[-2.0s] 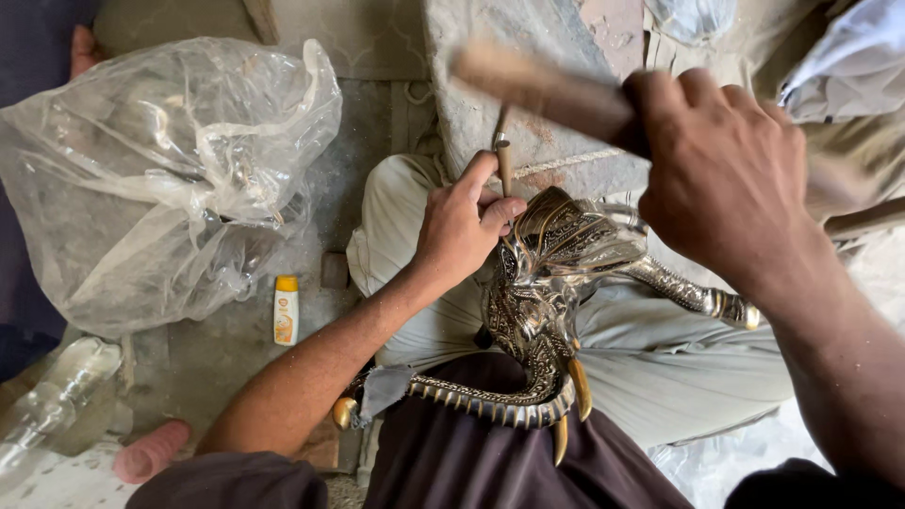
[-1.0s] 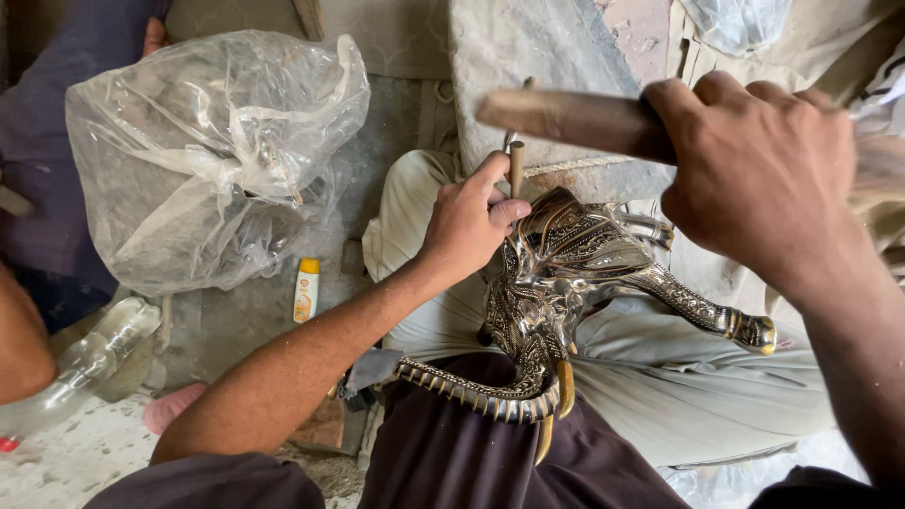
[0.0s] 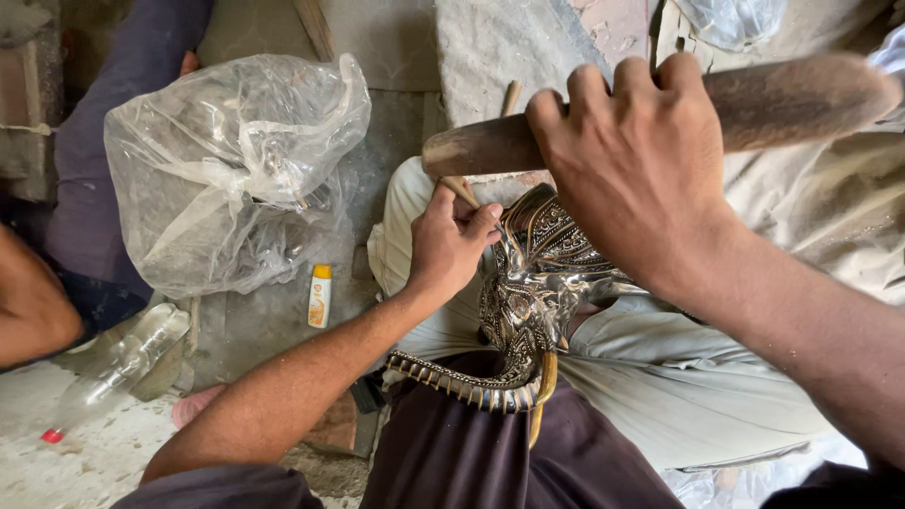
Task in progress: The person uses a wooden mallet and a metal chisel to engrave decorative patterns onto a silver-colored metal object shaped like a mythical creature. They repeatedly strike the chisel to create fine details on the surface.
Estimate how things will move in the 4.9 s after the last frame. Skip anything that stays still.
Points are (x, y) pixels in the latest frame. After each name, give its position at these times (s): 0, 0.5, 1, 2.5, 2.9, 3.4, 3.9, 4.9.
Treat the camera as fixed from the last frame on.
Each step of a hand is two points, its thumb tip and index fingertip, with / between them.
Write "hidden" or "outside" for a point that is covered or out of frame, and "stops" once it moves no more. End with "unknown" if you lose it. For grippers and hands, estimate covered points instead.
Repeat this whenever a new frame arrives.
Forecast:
wooden mallet stick: (658, 120) (572, 142) (682, 171) (685, 232) (652, 225) (628, 249) (666, 285) (634, 250)
metal engraving chisel: (464, 195) (472, 195) (488, 199) (503, 206) (511, 203) (487, 237) (481, 256) (535, 219)
left hand: (495, 205)/(478, 192) (498, 204)/(479, 200) (508, 218)/(491, 195) (514, 221)/(497, 206) (519, 223)/(507, 191) (509, 234)/(496, 228) (497, 243)/(492, 238) (533, 239)/(535, 213)
right hand: (560, 126)/(574, 104) (572, 131)/(565, 103) (655, 165)/(638, 129) (668, 211)/(663, 161) (668, 247)/(669, 199) (639, 267)/(650, 238) (637, 278)/(634, 228) (659, 296)/(675, 272)

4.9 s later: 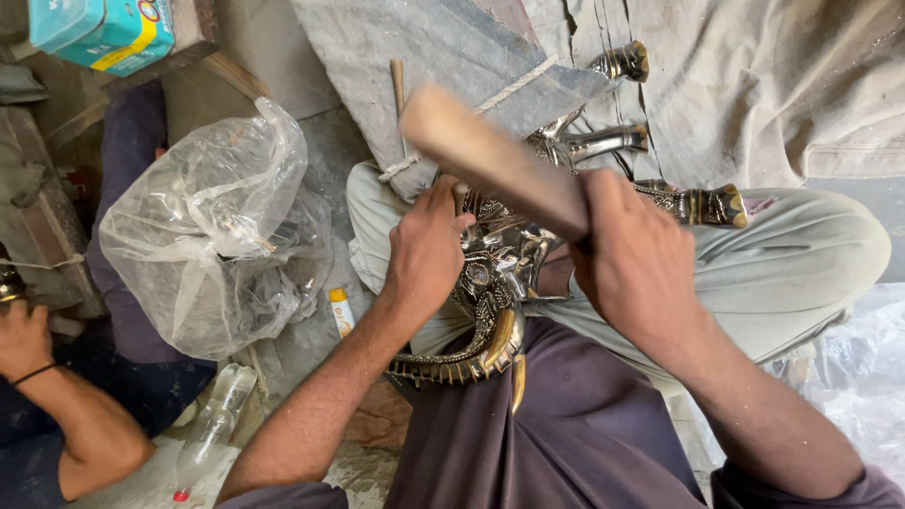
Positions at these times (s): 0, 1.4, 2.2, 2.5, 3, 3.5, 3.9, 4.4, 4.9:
wooden mallet stick: (544, 195) (591, 240) (604, 246) (864, 202) (727, 42) outside outside outside outside
metal engraving chisel: (460, 199) hidden hidden (378, 140) (450, 90) (495, 102) (511, 101) (518, 95) (502, 98)
left hand: (467, 219)/(456, 195) (475, 229)/(464, 221) (481, 236)/(476, 227) (414, 156)/(393, 143) (459, 120)/(462, 91) (498, 146)/(498, 108) (511, 144)/(517, 108) (518, 143)/(525, 98) (506, 139)/(507, 99)
right hand: (591, 230)/(592, 200) (606, 259)/(604, 209) (632, 279)/(637, 235) (769, 273)/(837, 273) (729, 154)/(767, 75) (714, 31)/outside (757, 45)/outside (724, 60)/outside (748, 60)/outside

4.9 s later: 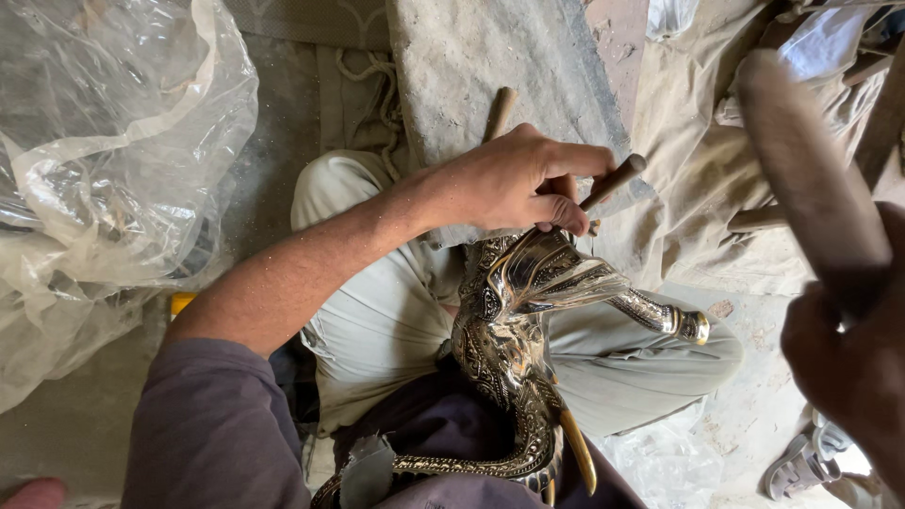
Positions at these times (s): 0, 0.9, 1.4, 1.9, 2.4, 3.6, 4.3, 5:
wooden mallet stick: (817, 191) (716, 93) (723, 88) (711, 90) (713, 95) (689, 108) (680, 106) (660, 132)
metal engraving chisel: (608, 187) (543, 153) (533, 159) (530, 159) (531, 162) (521, 173) (513, 184) (504, 193)
left hand: (589, 226)/(616, 193) (557, 192)/(538, 171) (551, 195)/(528, 178) (548, 195)/(524, 181) (545, 196)/(524, 177) (541, 208)/(510, 189) (536, 215)/(514, 203) (530, 223)/(507, 215)
right hand: (824, 296)/(844, 221) (779, 164)/(772, 121) (805, 121)/(803, 90) (785, 115)/(785, 87) (780, 126)/(787, 66) (775, 160)/(770, 104) (762, 162)/(758, 107) (738, 174)/(730, 114)

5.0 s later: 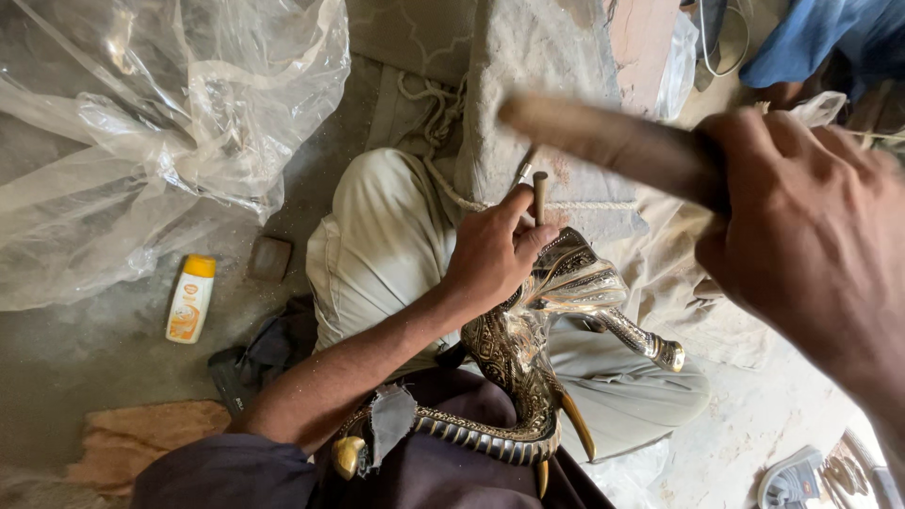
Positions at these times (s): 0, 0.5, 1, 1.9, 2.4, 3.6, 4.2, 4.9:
wooden mallet stick: (679, 161) (680, 192) (680, 205) (703, 353) (676, 350) (662, 333) (674, 361) (687, 351)
metal engraving chisel: (539, 204) (537, 220) (525, 223) (569, 263) (580, 303) (577, 298) (570, 296) (581, 289)
left hand: (558, 231)/(537, 223) (555, 235)/(541, 223) (548, 237)/(530, 233) (574, 288)/(577, 255) (566, 310)/(590, 291) (561, 304)/(597, 283) (563, 304)/(593, 288) (569, 302)/(590, 280)
right hand: (735, 197)/(732, 151) (712, 203)/(711, 163) (718, 211)/(706, 171) (647, 372)/(679, 373) (639, 362)/(666, 356) (656, 355)/(677, 328) (661, 356)/(684, 328) (679, 338)/(692, 321)

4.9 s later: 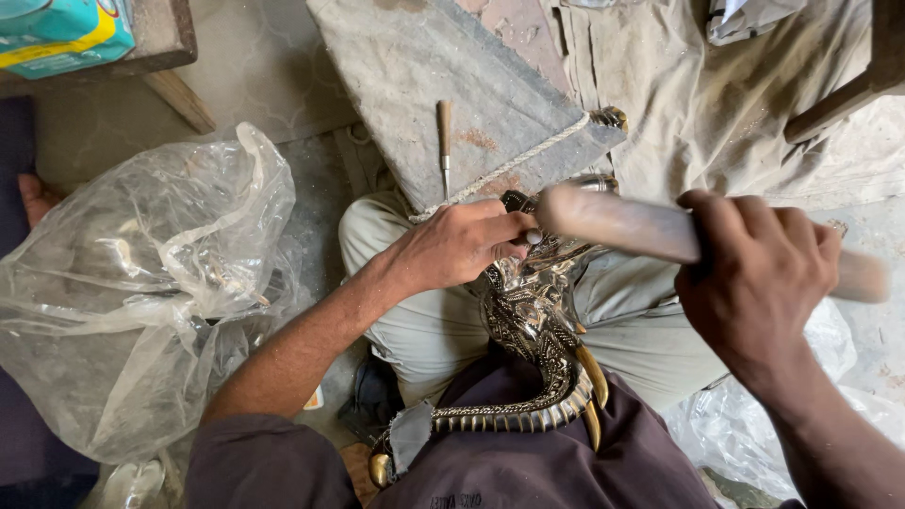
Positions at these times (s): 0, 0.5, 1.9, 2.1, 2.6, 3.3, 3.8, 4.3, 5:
wooden mallet stick: (700, 240) (698, 254) (551, 41) (506, 82) (563, 69) (564, 64) (551, 63) (570, 92) (585, 92)
metal engraving chisel: (530, 238) (521, 233) (473, 157) (476, 152) (487, 153) (481, 156) (484, 158) (484, 167) (479, 176)
left hand: (524, 257)/(536, 223) (524, 254)/(529, 219) (499, 169)/(484, 161) (501, 171)/(484, 160) (508, 171)/(486, 151) (505, 175)/(485, 161) (507, 176)/(488, 166) (502, 184)/(486, 176) (498, 189)/(486, 188)
right hand: (686, 229)/(686, 203) (678, 244)/(690, 211) (651, 85)/(609, 12) (491, 75)/(447, 29) (588, 78)/(567, 37) (627, 73)/(597, 15) (611, 79)/(571, 19) (622, 90)/(592, 41) (618, 100)/(592, 59)

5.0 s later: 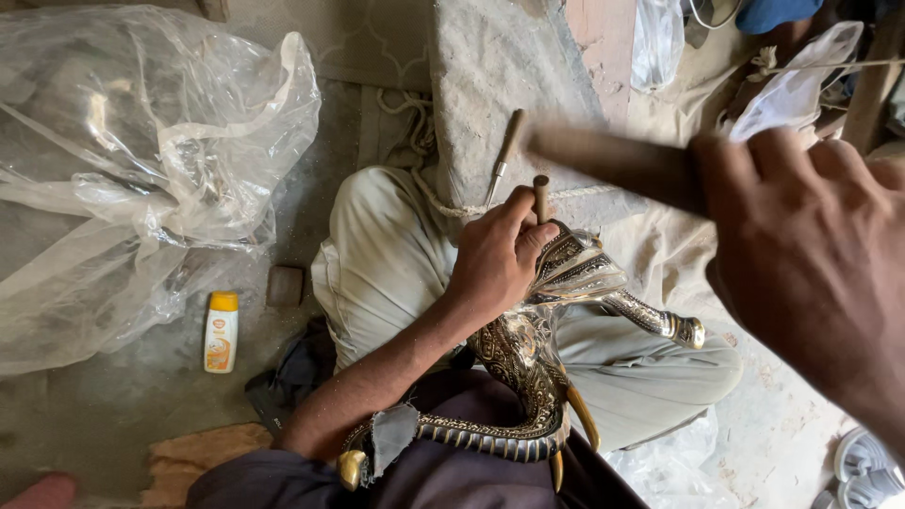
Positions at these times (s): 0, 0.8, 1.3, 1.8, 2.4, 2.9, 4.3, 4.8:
wooden mallet stick: (700, 180) (699, 199) (685, 205) (715, 224) (714, 245) (729, 255) (698, 437) (697, 423)
metal engraving chisel: (542, 205) (528, 214) (528, 228) (519, 237) (503, 262) (490, 280) (480, 192) hidden
left hand: (556, 225)/(542, 219) (550, 227)/(531, 228) (549, 233)/(533, 236) (542, 242)/(526, 244) (529, 255)/(518, 253) (511, 267)/(506, 264) (497, 219)/(485, 197) (551, 146)/(542, 119)
right hand: (728, 199)/(721, 155) (718, 210)/(705, 169) (710, 201)/(662, 151) (696, 224)/(671, 172) (693, 236)/(667, 194) (681, 252)/(665, 205) (682, 413)/(693, 415) (681, 403)/(687, 406)

